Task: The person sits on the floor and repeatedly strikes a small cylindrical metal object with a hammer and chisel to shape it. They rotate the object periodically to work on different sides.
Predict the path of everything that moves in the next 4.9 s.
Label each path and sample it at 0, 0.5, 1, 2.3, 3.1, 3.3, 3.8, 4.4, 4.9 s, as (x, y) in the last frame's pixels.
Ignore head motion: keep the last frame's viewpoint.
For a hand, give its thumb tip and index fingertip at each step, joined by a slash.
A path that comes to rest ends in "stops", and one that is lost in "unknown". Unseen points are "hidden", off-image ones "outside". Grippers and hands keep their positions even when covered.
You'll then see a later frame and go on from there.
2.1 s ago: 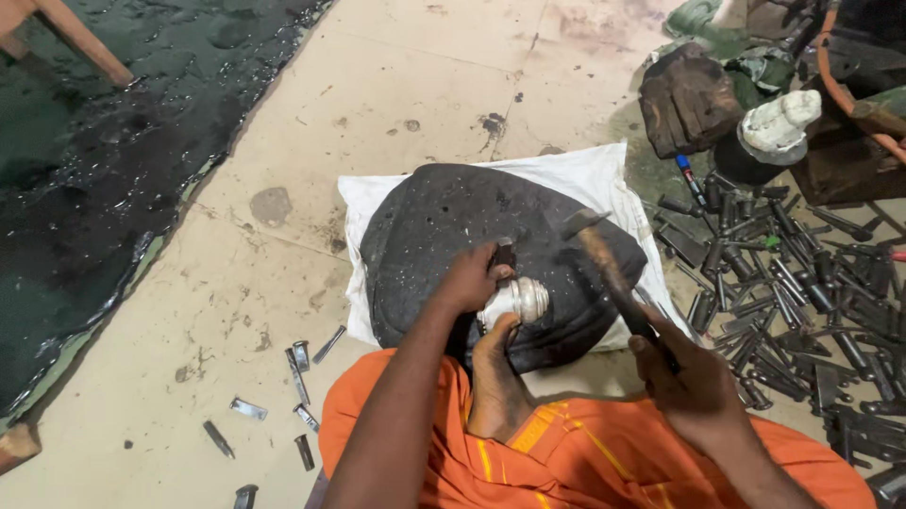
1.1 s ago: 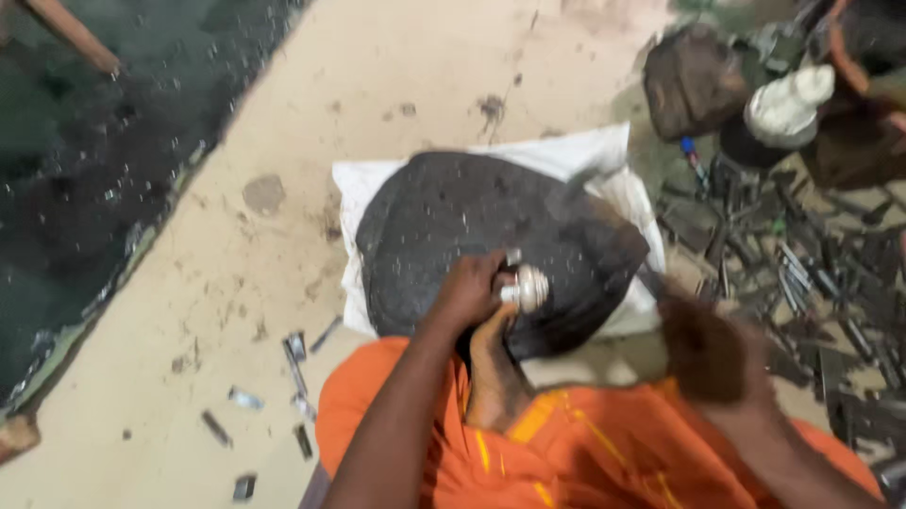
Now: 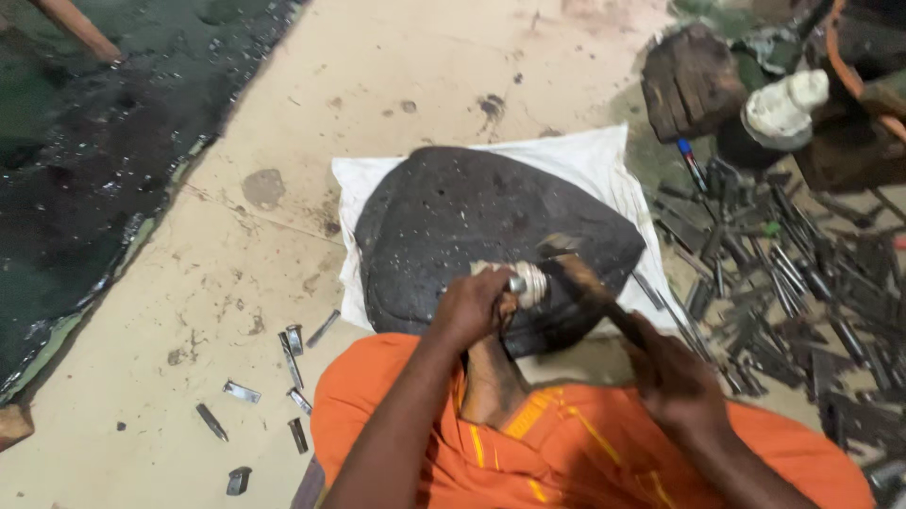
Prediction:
wooden-handled hammer: (602, 300) (650, 301) (831, 225) (607, 313) (770, 125) (575, 251) (626, 216) (641, 247) (611, 265)
small steel chisel: (514, 284) (473, 236) (511, 253) (511, 286) (503, 230) (504, 232) (505, 240) (508, 241) (503, 250)
left hand: (510, 296)/(513, 275) (484, 250)/(482, 240) (511, 269)/(508, 251) (511, 296)/(512, 272) (510, 248)/(508, 239) (512, 252)/(505, 235) (509, 258)/(508, 230) (506, 261)/(508, 242) (505, 264)/(512, 251)
right hand: (644, 360)/(646, 332) (651, 354)/(663, 318) (727, 289)/(756, 251) (629, 368)/(631, 328) (733, 217)/(725, 186) (622, 254)/(612, 252) (637, 263)/(633, 235) (631, 287)/(626, 258) (621, 315)/(628, 273)

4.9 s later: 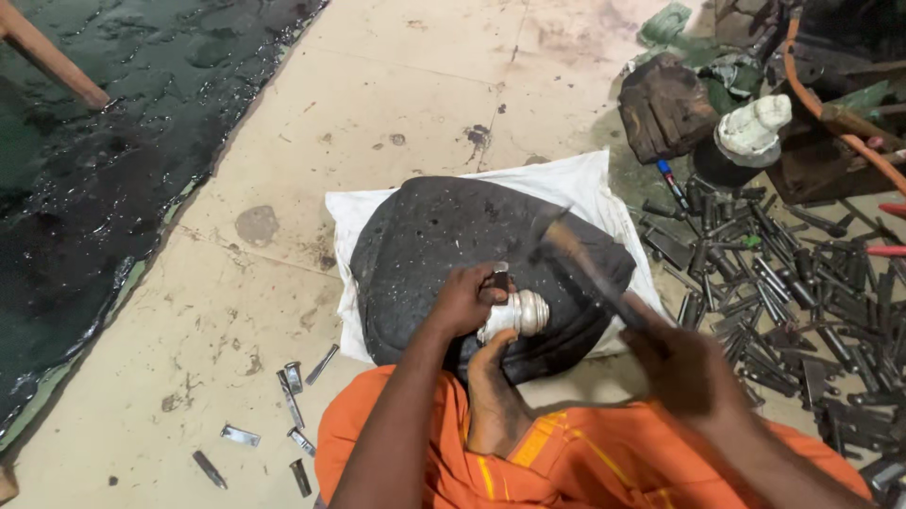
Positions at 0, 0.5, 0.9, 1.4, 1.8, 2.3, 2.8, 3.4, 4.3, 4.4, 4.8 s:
wooden-handled hammer: (607, 288) (714, 242) (708, 273) (606, 350) (666, 343) (642, 313) (572, 295) (679, 258) (574, 354) (606, 341) (621, 304)
small steel chisel: (500, 277) (503, 274) (504, 286) (507, 298) (498, 309) (480, 251) (500, 274) (495, 286) (490, 310) (469, 301) (494, 259)
left hand: (503, 291)/(509, 278) (500, 285)/(499, 267) (503, 305)/(506, 282) (497, 309)/(503, 293) (496, 316)/(501, 299) (490, 262)/(483, 259) (497, 288)/(507, 265) (491, 299)/(495, 288) (487, 316)/(498, 298) (469, 306)/(473, 297) (498, 269)/(486, 268)
right hand: (621, 337)/(623, 296) (694, 324)/(702, 285) (684, 349)/(691, 331) (644, 393)/(650, 357) (668, 411)/(682, 385) (648, 368)/(657, 323) (640, 289)/(636, 271) (673, 338)/(674, 310) (624, 402)/(624, 359) (626, 395)/(634, 356) (632, 338)/(630, 318)

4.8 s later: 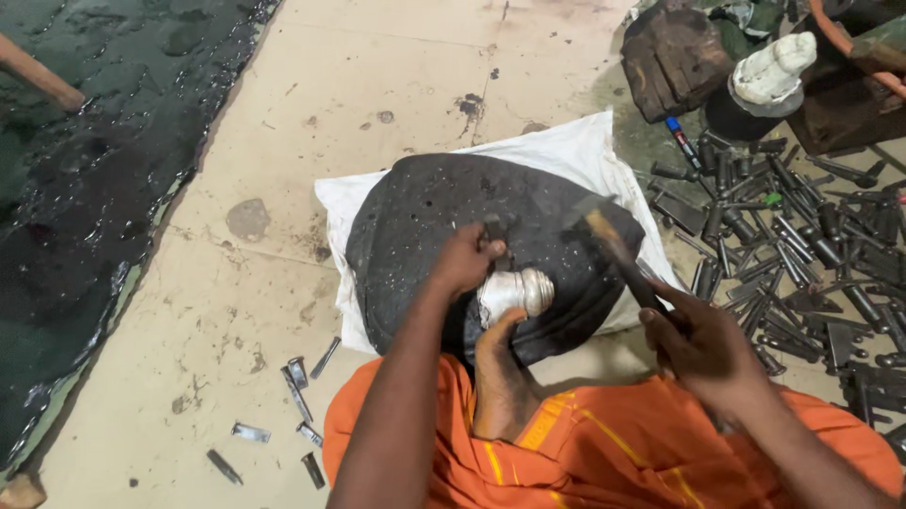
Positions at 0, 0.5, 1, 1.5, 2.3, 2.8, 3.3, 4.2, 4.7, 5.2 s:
wooden-handled hammer: (633, 276) (610, 217) (759, 111) (662, 237) (613, 274) (615, 277) (734, 273) (651, 296) (534, 245) (537, 237)
small steel chisel: (495, 235) (494, 243) (497, 246) (506, 253) (515, 252) (512, 257) (511, 270) (451, 261) (446, 242) (435, 249)
left hand: (500, 245)/(488, 245) (501, 259)/(494, 237) (498, 262)/(494, 253) (505, 266)/(507, 248) (510, 269)/(513, 241) (512, 276)/(514, 253) (509, 282)/(505, 265) (468, 260)/(467, 257) (459, 243)/(466, 248) (450, 246)/(447, 238)
right hand: (646, 311)/(643, 289) (625, 246)/(615, 226) (702, 206)/(699, 162) (648, 273)/(648, 248) (655, 288)/(655, 263) (650, 321)/(654, 283) (676, 335)/(690, 293) (641, 354)/(647, 355) (529, 291)/(543, 275) (535, 275)/(548, 249)

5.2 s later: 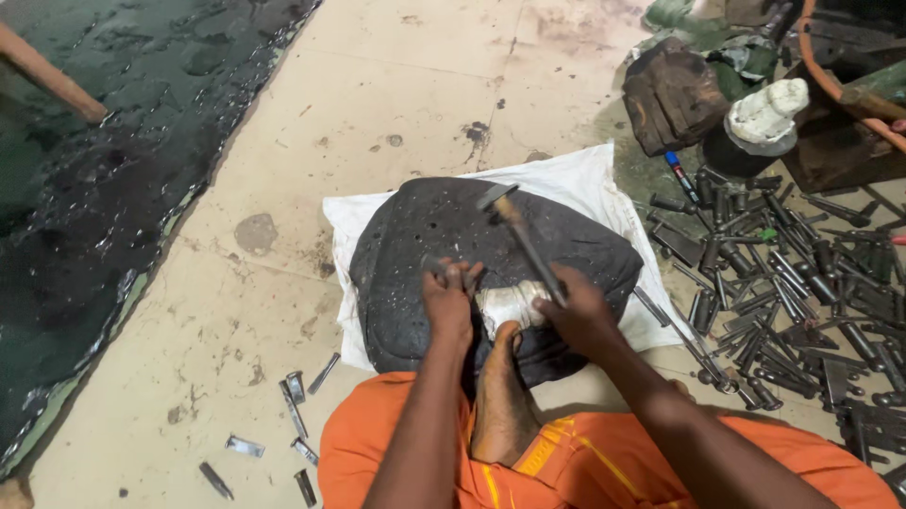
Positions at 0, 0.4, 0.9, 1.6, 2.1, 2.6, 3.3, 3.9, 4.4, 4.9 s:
wooden-handled hammer: (538, 263) (612, 279) (608, 266) (593, 323) (643, 315) (678, 316) (595, 302) (826, 288) (601, 350) (599, 292)
small steel chisel: (437, 270) (506, 254) (510, 268) (514, 282) (520, 296) (464, 258) (515, 267) (520, 289) (520, 304) (460, 281)
left hand: (452, 268)/(449, 260) (517, 271)/(510, 247) (514, 287)/(508, 257) (515, 300)/(511, 274) (512, 311)/(518, 291) (480, 266)/(476, 256) (518, 287)/(508, 253) (514, 306)/(515, 288) (509, 320)/(520, 291) (476, 279)/(471, 271)
right hand: (535, 301)/(549, 275) (630, 322)/(624, 303) (637, 302)/(630, 265) (634, 363)/(628, 317) (659, 373)/(661, 327) (688, 362)/(679, 317) (625, 343)/(622, 308) (696, 361)/(704, 327) (637, 400)/(635, 362) (575, 327)/(588, 316)

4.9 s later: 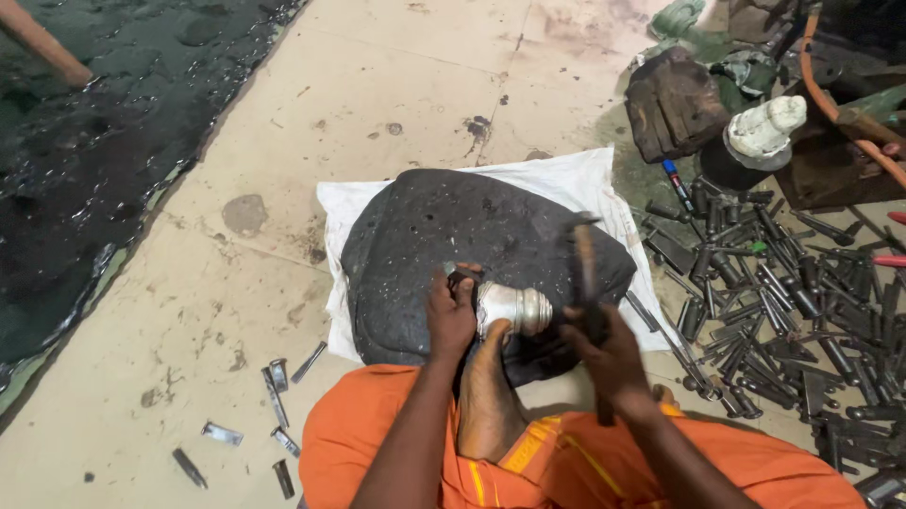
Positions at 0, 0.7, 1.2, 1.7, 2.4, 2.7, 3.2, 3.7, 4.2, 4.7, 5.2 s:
wooden-handled hammer: (590, 297) (555, 273) (572, 270) (585, 278) (852, 232) (717, 240) (843, 243) (598, 341) (632, 340) (700, 391) (661, 327)
small steel chisel: (453, 277) (447, 278) (482, 248) (497, 269) (508, 278) (511, 269) (514, 280) (515, 295) (522, 308) (521, 321) (508, 265)
left hand: (469, 276)/(465, 268) (463, 278)/(459, 271) (494, 262)/(494, 252) (506, 283)/(500, 271) (511, 296)/(506, 266) (514, 284)/(505, 261) (510, 295)/(513, 266) (519, 309)/(508, 293) (512, 323)/(521, 299) (511, 330)/(523, 308) (512, 281)/(507, 253)
right hand: (565, 330)/(578, 319) (539, 300)/(559, 299) (562, 311)/(572, 288) (597, 303)/(590, 279) (726, 296)/(726, 253) (700, 319)/(703, 288) (708, 320)/(704, 326) (622, 385)/(623, 341) (645, 397)/(644, 360) (679, 406)/(683, 405) (657, 374)/(670, 337)

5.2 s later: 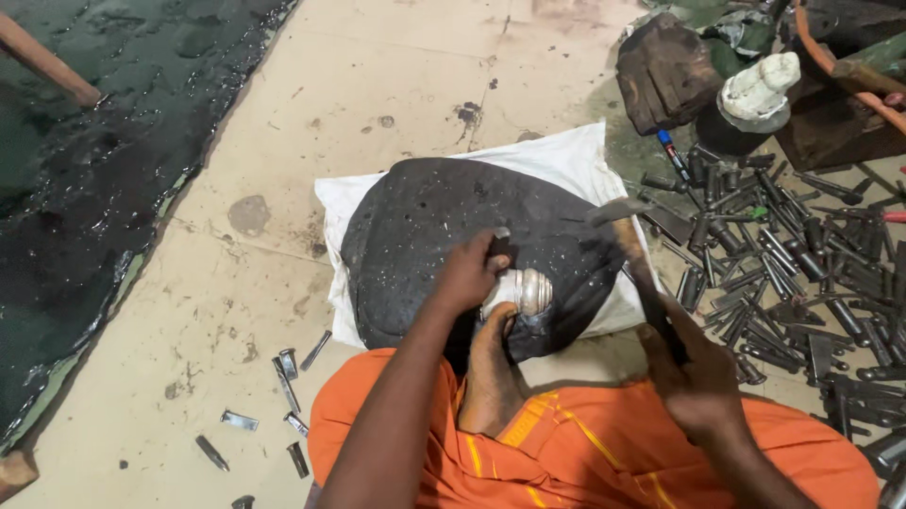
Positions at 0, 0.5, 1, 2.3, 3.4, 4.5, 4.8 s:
wooden-handled hammer: (648, 291) (842, 253) (596, 314) (675, 307) (562, 260) (706, 170) (567, 286)
small steel chisel: (500, 243) (517, 261) (513, 272) (463, 288) (460, 247) (495, 248) (497, 251)
left hand: (504, 258)/(498, 231) (513, 277)/(512, 258) (506, 285)/(513, 265) (468, 287)/(471, 268) (474, 246)/(474, 242) (501, 263)/(494, 237) (502, 269)/(491, 238)
right hand: (645, 337)/(658, 301) (697, 294)/(715, 239) (636, 344)/(634, 309) (654, 338)/(666, 313) (540, 282)/(559, 286) (714, 249)/(702, 215) (588, 296)/(592, 298)

